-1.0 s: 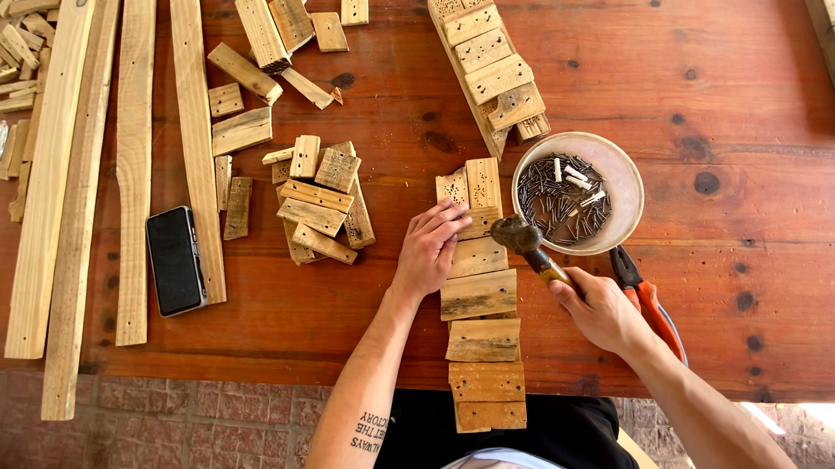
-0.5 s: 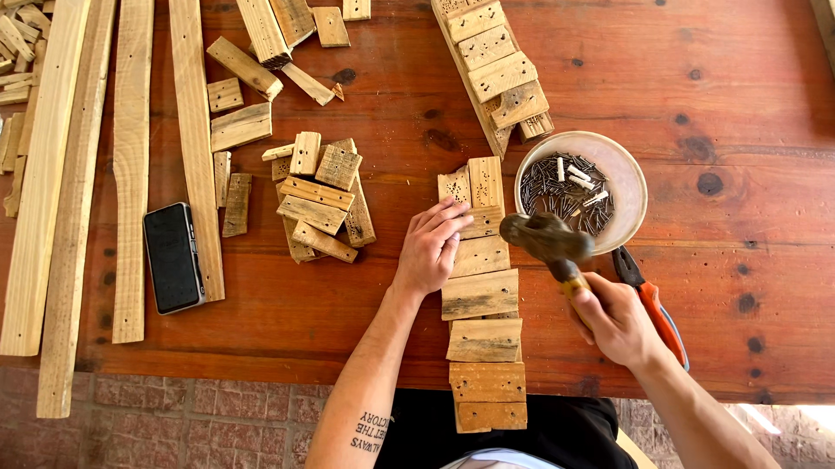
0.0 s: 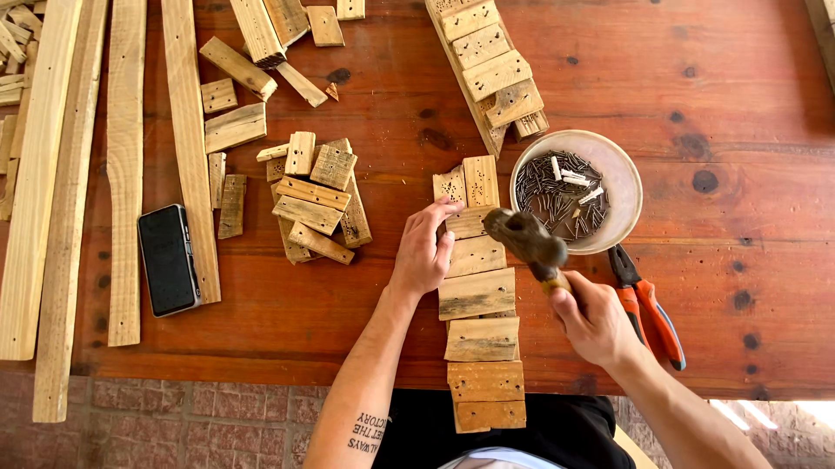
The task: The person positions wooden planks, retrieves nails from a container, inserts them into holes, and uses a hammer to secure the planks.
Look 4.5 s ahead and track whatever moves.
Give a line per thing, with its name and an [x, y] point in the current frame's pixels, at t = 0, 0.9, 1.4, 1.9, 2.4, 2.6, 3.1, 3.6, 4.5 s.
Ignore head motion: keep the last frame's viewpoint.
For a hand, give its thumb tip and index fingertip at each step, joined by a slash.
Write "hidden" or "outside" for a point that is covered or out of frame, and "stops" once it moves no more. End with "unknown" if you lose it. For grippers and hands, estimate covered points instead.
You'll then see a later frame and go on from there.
ball-peen hammer with yellow handle: [549, 275] [584, 311] stops
right hand: [557, 291]/[547, 298] [601, 325]/[607, 296] [596, 265]/[597, 261] [575, 238]/[574, 231] [572, 235]/[573, 234] [572, 244]/[573, 240] [575, 241]/[575, 238] [543, 209]/[539, 212] [464, 211]/[469, 215]

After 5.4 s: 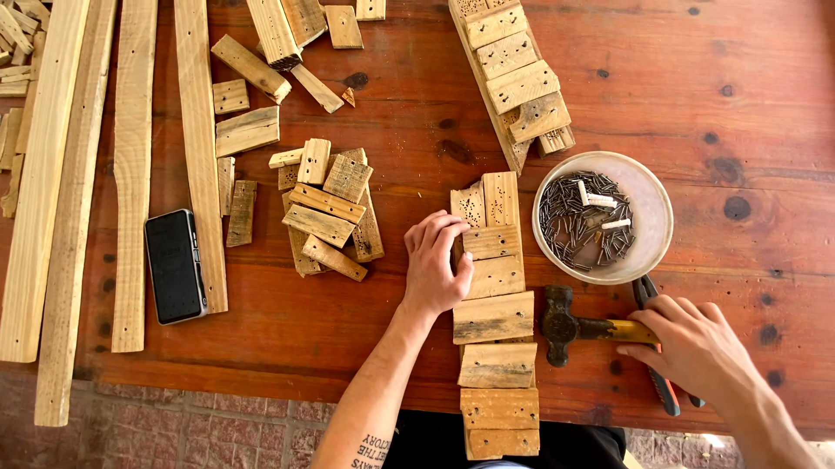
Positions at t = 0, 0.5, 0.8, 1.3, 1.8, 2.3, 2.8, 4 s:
ball-peen hammer with yellow handle: [607, 330] [600, 323] [555, 268] [555, 269] [527, 269] [615, 336] [633, 324] [645, 331]
long wooden panel of nailed short slats: [493, 317] [493, 317] [493, 317] [493, 317] [493, 317] [493, 317] [497, 317] [458, 211]
left hand: [468, 257]/[467, 228] [468, 256]/[464, 231] [470, 259]/[465, 233] [471, 260]/[467, 231] [471, 259]/[467, 229] [470, 254]/[478, 226] [471, 307]/[467, 269] [484, 346]/[473, 294]
right hand: [622, 353]/[634, 320] [611, 343]/[609, 317] [561, 290]/[560, 289] [561, 291]/[555, 288] [540, 287]/[540, 290] [638, 359]/[636, 331] [653, 341]/[657, 314] [507, 345]/[480, 299]

